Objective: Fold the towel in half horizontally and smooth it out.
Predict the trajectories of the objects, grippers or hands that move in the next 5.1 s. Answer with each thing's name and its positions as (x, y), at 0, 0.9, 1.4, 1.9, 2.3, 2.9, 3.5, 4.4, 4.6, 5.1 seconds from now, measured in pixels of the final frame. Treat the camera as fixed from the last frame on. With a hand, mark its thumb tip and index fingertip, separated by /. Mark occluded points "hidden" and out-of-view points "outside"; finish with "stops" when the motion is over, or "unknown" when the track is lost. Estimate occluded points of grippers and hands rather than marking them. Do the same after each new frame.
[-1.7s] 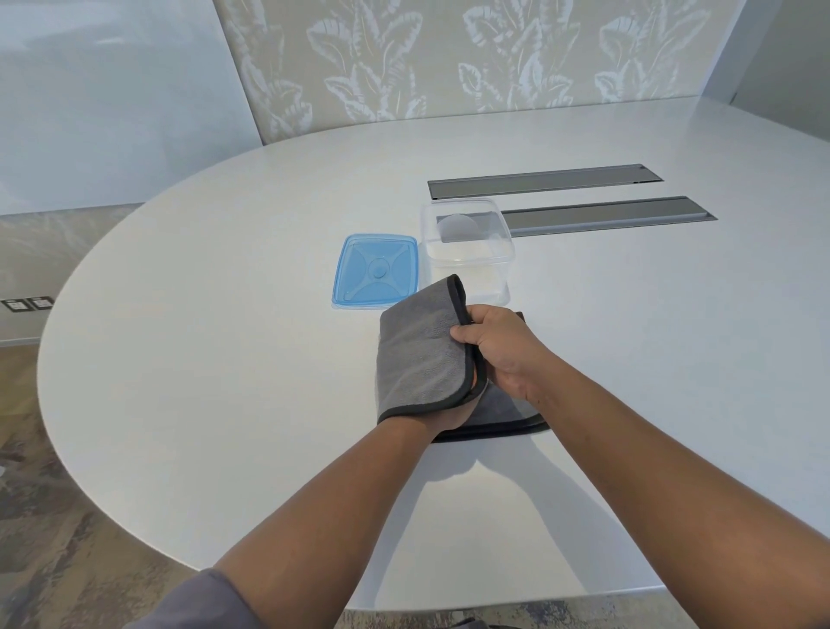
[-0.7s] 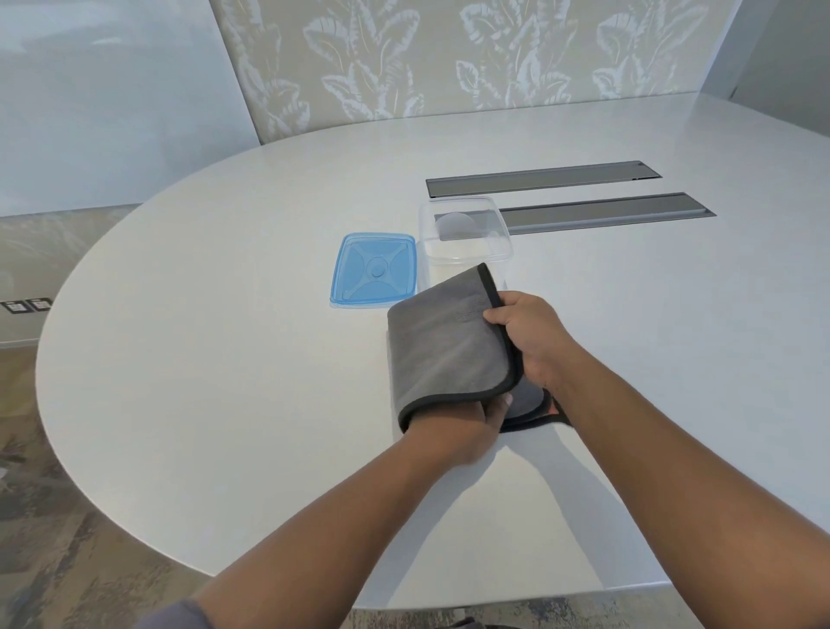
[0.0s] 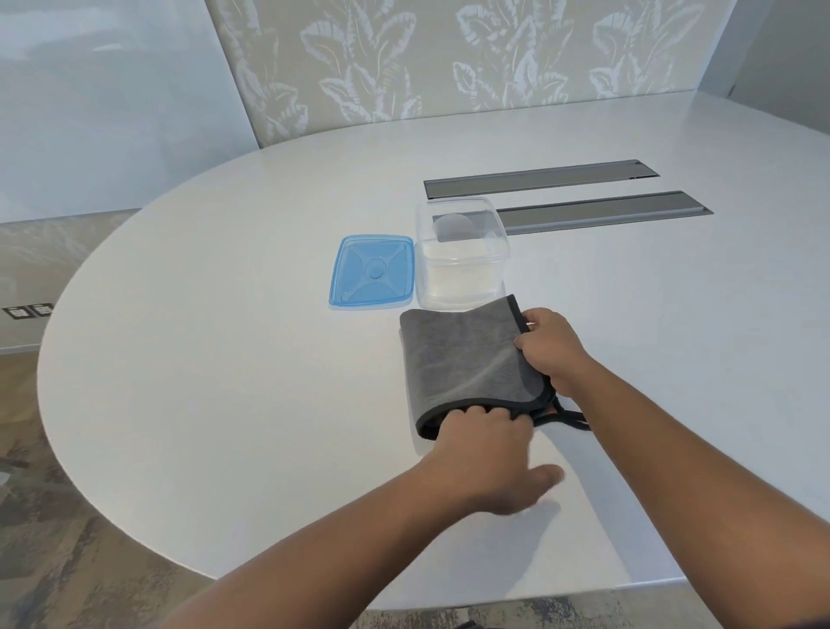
gray towel with black trim: (472, 363) (472, 369) (474, 373) (474, 375) (464, 374) (444, 376) (445, 372) (452, 371) (459, 371) (467, 367)
left hand: (557, 456)/(522, 435) (498, 405)/(460, 336) (502, 390)/(477, 332) (478, 373)/(461, 329) (435, 356)/(425, 324) (420, 349)/(394, 338) (437, 402)/(410, 328) (438, 404)/(410, 323) (439, 406)/(417, 321) (448, 362)/(451, 309)
right hand: (524, 342)/(510, 326) (524, 339)/(525, 330) (484, 330)/(495, 290) (481, 339)/(500, 312) (478, 343)/(504, 314) (433, 314)/(460, 283) (451, 312)/(440, 307) (439, 314)/(437, 300) (435, 328)/(424, 317) (459, 338)/(440, 324)

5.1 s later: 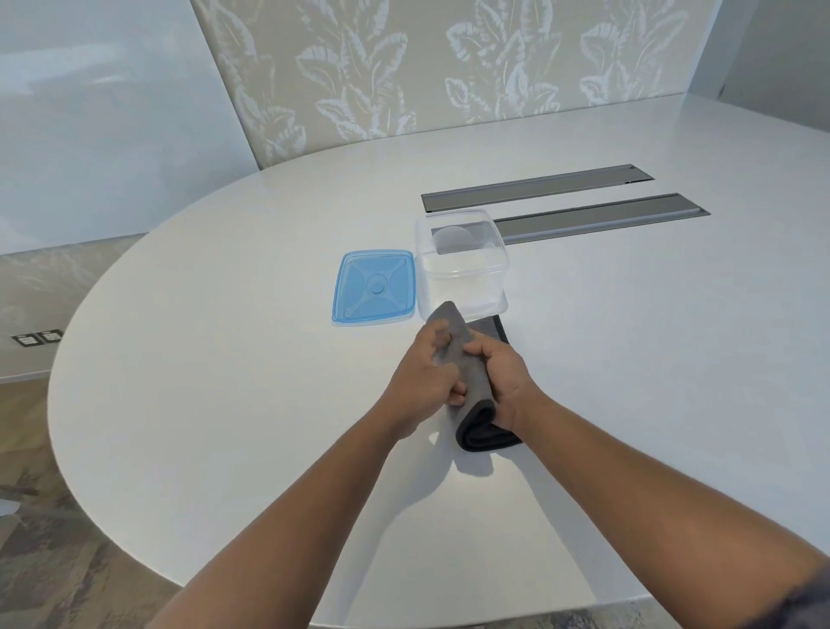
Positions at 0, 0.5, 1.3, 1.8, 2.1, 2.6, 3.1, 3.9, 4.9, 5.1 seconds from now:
left hand: (452, 375)/(453, 322) (459, 352)/(436, 321) (471, 344)/(449, 314) (473, 334)/(450, 301) (478, 343)/(458, 311) (478, 330)/(458, 309) (483, 347)/(468, 317) (507, 363)/(475, 321) (484, 367)/(472, 316) (485, 360)/(473, 315)
right hand: (462, 350)/(443, 337) (489, 319)/(436, 324) (498, 316)/(446, 320) (491, 304)/(441, 316) (492, 318)/(447, 324) (468, 303)/(441, 334) (485, 348)/(480, 352) (496, 326)/(501, 343) (459, 353)/(471, 321) (457, 350)/(473, 316)

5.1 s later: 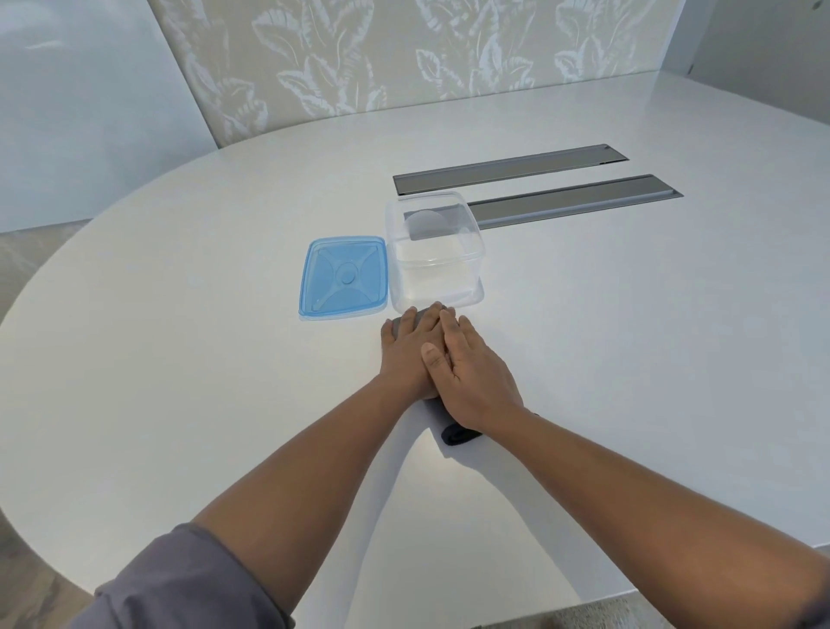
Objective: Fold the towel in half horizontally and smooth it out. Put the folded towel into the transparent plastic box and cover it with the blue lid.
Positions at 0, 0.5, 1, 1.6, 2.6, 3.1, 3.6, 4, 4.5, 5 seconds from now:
gray towel with black trim: (445, 374) (443, 371) (438, 375) (438, 337) (424, 150) (428, 192) (431, 191) (434, 213) (431, 221) (430, 231)
left hand: (461, 353)/(448, 306) (410, 322)/(401, 305) (415, 334)/(400, 337) (423, 271)/(424, 273) (417, 167)/(407, 147) (410, 176)/(384, 147) (402, 168)/(388, 149) (422, 201)/(415, 183) (420, 229)/(420, 222) (431, 253)/(431, 218)
right hand: (432, 346)/(447, 309) (434, 348)/(452, 324) (437, 372)/(450, 342) (452, 289)/(447, 311) (444, 138)/(444, 126) (440, 176)/(440, 175) (435, 156)/(439, 167) (437, 194)/(445, 194) (436, 213)/(448, 208) (445, 242)/(448, 214)

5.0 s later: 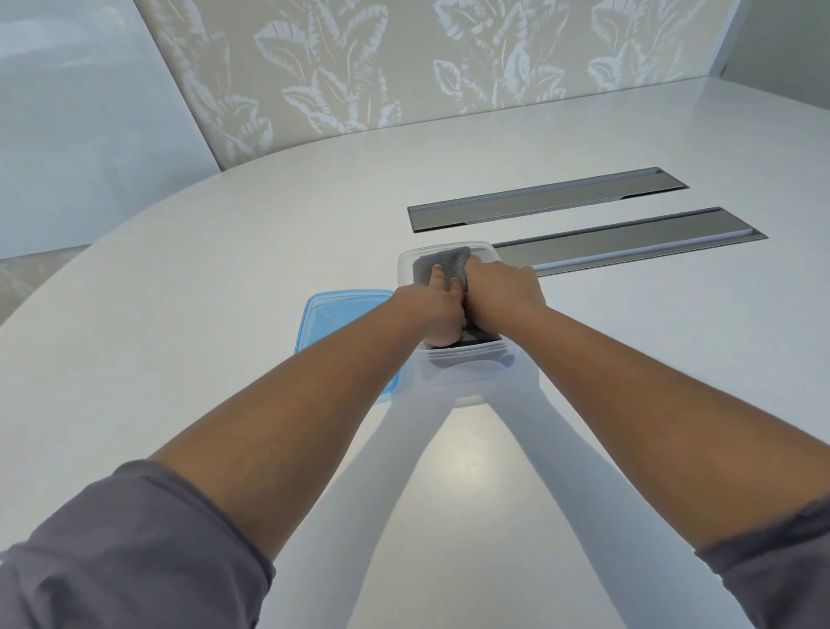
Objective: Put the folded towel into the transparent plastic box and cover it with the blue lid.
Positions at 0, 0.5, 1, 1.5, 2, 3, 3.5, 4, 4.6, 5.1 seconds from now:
gray towel with black trim: (455, 300) (456, 309) (457, 310) (458, 310) (444, 341) stops
blue plastic lid: (348, 338) (348, 338) (348, 338) (348, 338) (348, 338) (337, 347) (357, 268) (409, 232) (443, 288) (444, 300)
left hand: (455, 321)/(454, 274) (484, 336)/(463, 284) (480, 338)/(470, 288) (474, 328)/(472, 288) (417, 269)/(433, 258) (380, 328)/(362, 335) (359, 205)/(355, 219) (359, 183)/(379, 183) (384, 273)/(387, 291) (386, 292)/(383, 315)
right hand: (473, 305)/(476, 270) (489, 280)/(474, 260) (505, 281)/(487, 268) (501, 301)/(483, 259) (496, 304)/(500, 255) (501, 308)/(502, 256) (491, 310)/(491, 262) (461, 224)/(451, 249) (471, 255)/(488, 260) (471, 269)/(486, 272)

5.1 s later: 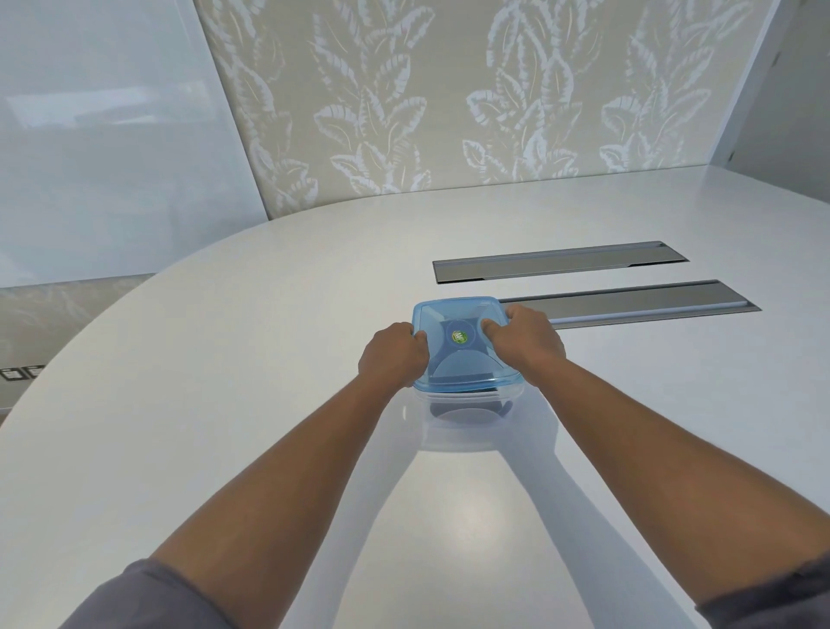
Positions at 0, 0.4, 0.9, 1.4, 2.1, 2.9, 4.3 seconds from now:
gray towel with black trim: (463, 368) (463, 368) (463, 368) (463, 368) (463, 368) (463, 368) (431, 387)
blue plastic lid: (463, 342) (464, 346) (464, 347) (464, 349) (468, 351) (468, 353) (438, 359)
transparent plastic box: (464, 374) (464, 374) (464, 374) (464, 374) (464, 374) (464, 374) (435, 394)
left hand: (414, 331)/(410, 351) (416, 342)/(415, 345) (430, 335)/(418, 318) (441, 328)/(430, 317) (459, 330)/(448, 323) (460, 328)/(465, 308) (399, 361)/(412, 352)
right hand: (488, 317)/(501, 321) (497, 325)/(510, 331) (497, 327)/(503, 310) (495, 327)/(502, 311) (483, 335)/(487, 327) (474, 330)/(478, 304) (481, 362)/(465, 355)

